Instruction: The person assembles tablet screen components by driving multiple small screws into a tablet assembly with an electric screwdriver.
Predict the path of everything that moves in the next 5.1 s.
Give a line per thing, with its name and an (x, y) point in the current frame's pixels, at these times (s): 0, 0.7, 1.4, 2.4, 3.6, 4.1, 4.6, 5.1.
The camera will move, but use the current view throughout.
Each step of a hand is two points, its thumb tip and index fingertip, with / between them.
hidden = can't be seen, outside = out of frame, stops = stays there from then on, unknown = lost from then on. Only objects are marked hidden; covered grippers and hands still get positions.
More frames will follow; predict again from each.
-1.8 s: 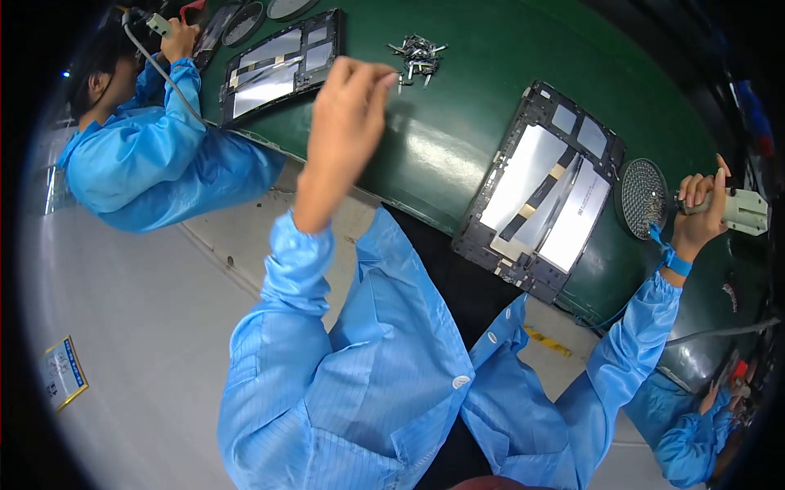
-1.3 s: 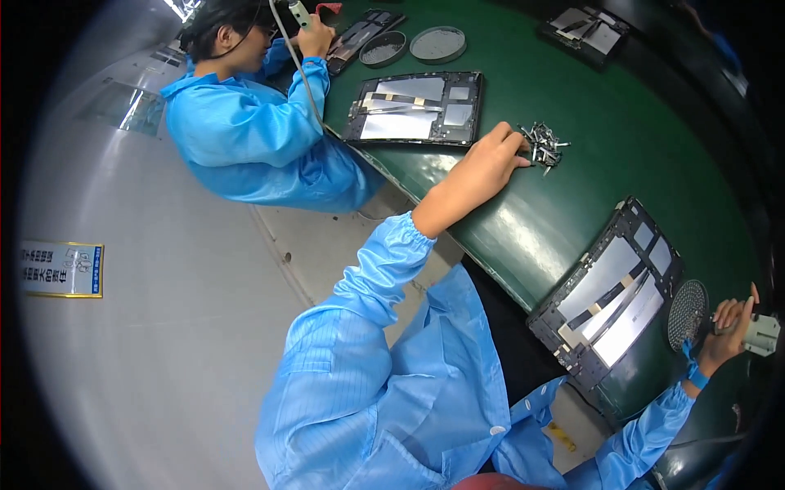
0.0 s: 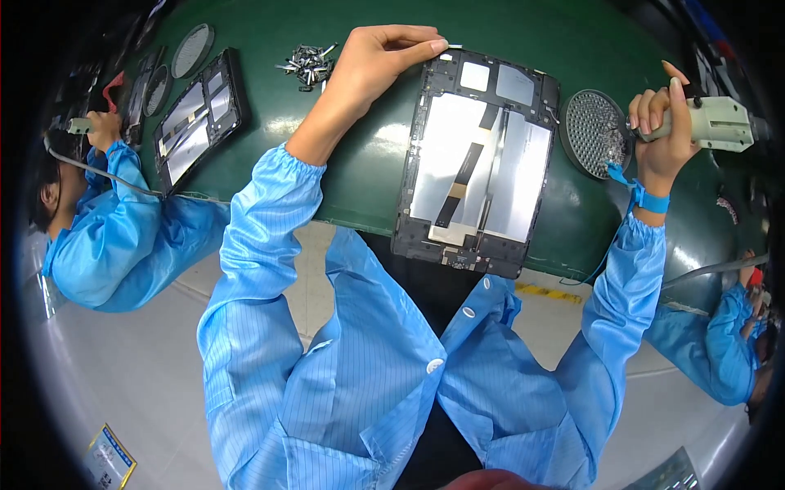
pale green electric screwdriver: (711, 124) (714, 121) outside outside outside (508, 30) (716, 97) (716, 134)
open tablet assembly with silver panels: (478, 163) (478, 163) (478, 163) (478, 163) (478, 163) (478, 163) (486, 43) hidden
small black and silver strip part: (453, 47) (454, 48) (469, 83) hidden hidden hidden hidden hidden
left hand: (444, 47)/(441, 41) (445, 46)/(447, 51) (464, 79)/(472, 81) (460, 78)/(467, 82) (462, 76)/(470, 80) (480, 293)/(480, 217) (464, 111)/(447, 43) outside
right hand: (674, 84)/(661, 61) (677, 83)/(657, 56) outside outside outside outside (683, 67)/(673, 45) (685, 105)/(676, 84)

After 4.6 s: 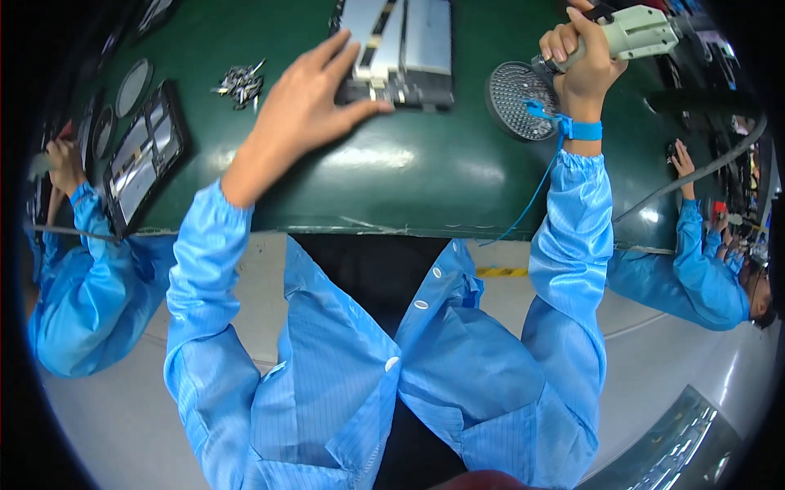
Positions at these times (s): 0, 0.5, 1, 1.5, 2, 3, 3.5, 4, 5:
pale green electric screwdriver: (628, 34) (639, 74) (613, 47) (608, 46) (605, 46) (612, 61) (591, 63) (596, 66) (615, 59)
open tablet assembly with silver panels: (395, 37) hidden hidden hidden hidden outside stops
open tablet assembly with silver panels: hidden hidden hidden hidden hidden outside outside outside (390, 140)
left hand: (382, 104)/(358, 44) outside (401, 82)/(394, 77) (401, 81)/(408, 59) (401, 81)/(407, 59) (462, 29)/(457, 12) outside outside (258, 99)/(247, 92)
right hand: (589, 16)/outside (601, 54)/(589, 37) (562, 26)/(551, 21) (561, 25)/(551, 21) (558, 23)/(548, 23) (551, 42)/(547, 24) (539, 47)/(543, 32) (541, 48)/(544, 37) (571, 43)/(556, 23)

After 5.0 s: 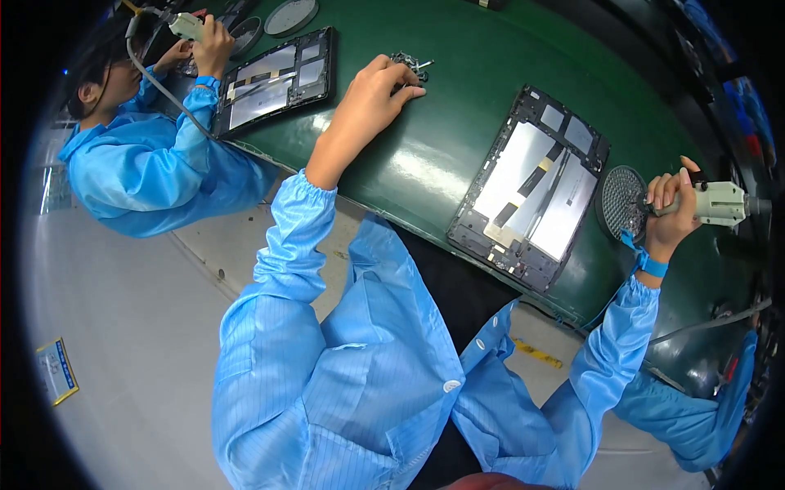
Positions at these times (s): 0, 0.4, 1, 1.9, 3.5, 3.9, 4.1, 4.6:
pale green electric screwdriver: (714, 203) (719, 209) (718, 209) (714, 220) (633, 51) (638, 58) (641, 58) (630, 45)
small black and silver strip part: hidden hidden (540, 89) (535, 96) (546, 108) hidden hidden hidden
left hand: (426, 90)/(417, 78) (462, 38)/(460, 33) (540, 79)/(536, 79) (542, 81)/(540, 72) (543, 102)/(548, 105) stops
right hand: (688, 177)/(683, 154) (689, 176)/(684, 155) (687, 178)/(684, 158) (684, 191)/(682, 171) (583, 36)/(565, 34) (593, 38)/(575, 34) (596, 34)/(576, 33) (583, 21)/(565, 14)

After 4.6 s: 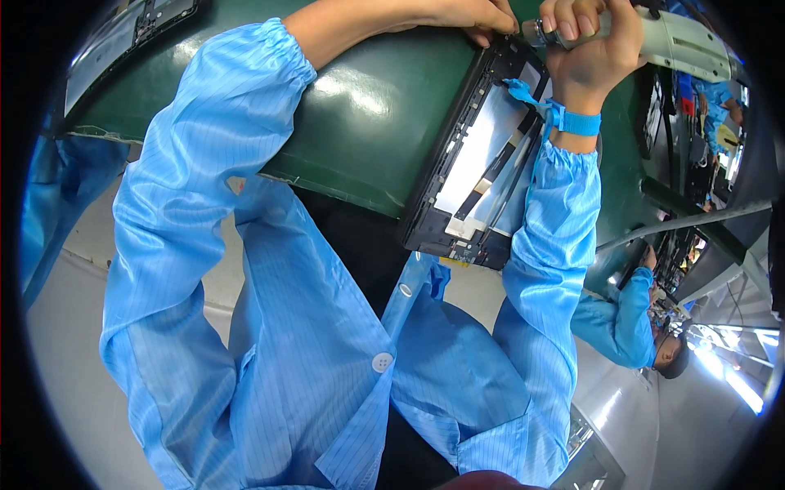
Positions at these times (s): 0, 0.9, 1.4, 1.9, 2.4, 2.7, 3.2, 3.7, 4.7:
pale green electric screwdriver: (672, 43) (676, 57) (661, 50) (692, 154) (672, 183) (673, 167) (666, 166) (666, 165) (680, 185)
open tablet assembly with silver panels: (485, 157) (485, 157) (484, 163) (554, 18) hidden hidden hidden hidden outside
left hand: (516, 30)/(515, 37) (517, 27)/(513, 31) (440, 263)/(470, 209) (506, 30)/outside outside (514, 55)/(528, 42) (500, 60)/(510, 51) (532, 82)/(540, 73) (604, 53)/(603, 28)
right hand: outside outside outside (665, 114)/(663, 93) (652, 149)/(653, 129) (648, 130)/(646, 114) (642, 131)/(636, 107) (645, 129)/(630, 113) (662, 142)/(660, 120)

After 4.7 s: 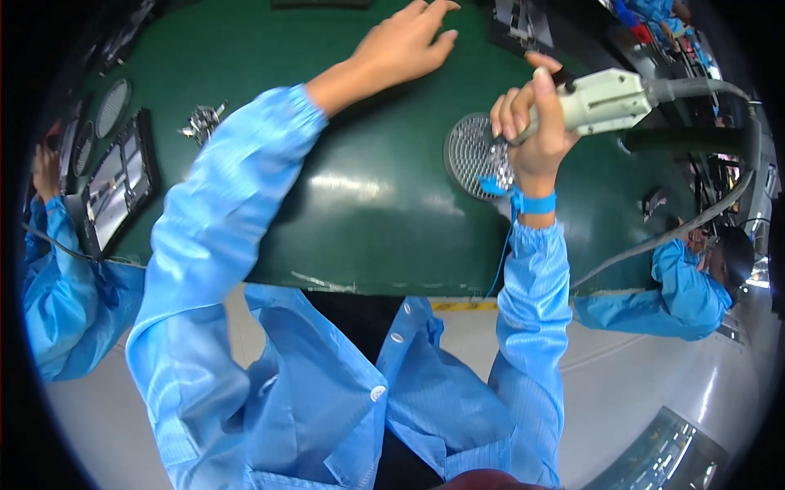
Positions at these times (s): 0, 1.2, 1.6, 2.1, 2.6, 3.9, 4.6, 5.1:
pale green electric screwdriver: (597, 103) (597, 104) (593, 102) (595, 101) (599, 103) hidden (408, 0) (383, 8)
open tablet assembly with silver panels: (522, 24) (340, 156) (366, 228) stops
small black and silver strip part: hidden hidden hidden (188, 125) (208, 107) (319, 70) (339, 112) hidden
left hand: (454, 37)/(441, 14) (309, 155)/(281, 108) (217, 150)/(199, 144) (185, 117)/(191, 113) (186, 95)/(207, 89) (305, 75)/(308, 68) (325, 112)/(335, 105) (317, 115)/(326, 114)
right hand: (533, 72)/(523, 53) (548, 80)/(540, 64) (545, 77)/(534, 59) stops

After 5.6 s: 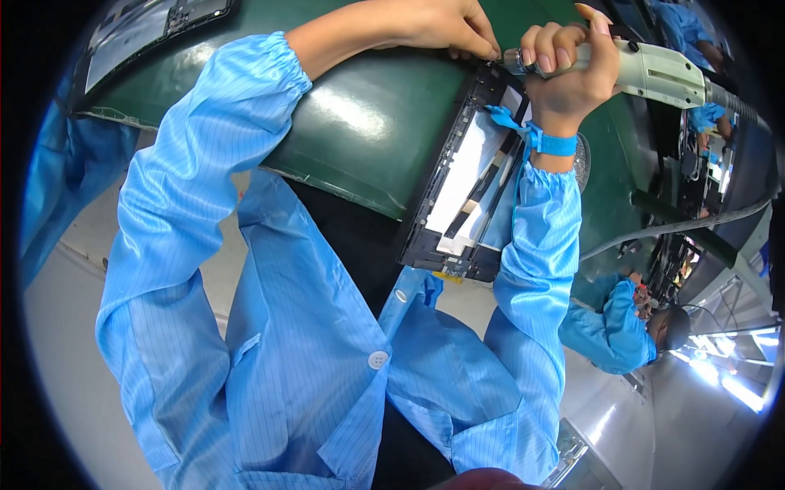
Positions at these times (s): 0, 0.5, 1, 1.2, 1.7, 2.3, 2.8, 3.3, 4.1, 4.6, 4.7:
pale green electric screwdriver: (648, 71) (643, 55) (648, 58) (641, 56) (641, 119) (635, 165) (655, 184) stops
open tablet assembly with silver panels: (472, 174) (472, 174) (472, 174) (472, 174) (479, 180) (502, 76) hidden hidden hidden hidden hidden
left hand: (495, 56)/(495, 58) (494, 55)/(486, 57) (496, 53)/(484, 56) (494, 53)/(483, 57) (440, 212)/(474, 144) (450, 131)/(489, 64) outside (510, 94)/(516, 84) stops
right hand: (606, 26)/(580, 6) outside outside/(564, 33) outside/(559, 26) (572, 2)/outside (651, 143)/(651, 131) (638, 152)/(636, 141) (638, 152)/(634, 139) (637, 144)/(633, 130) (640, 146)/(635, 134) (642, 149)/(636, 137)

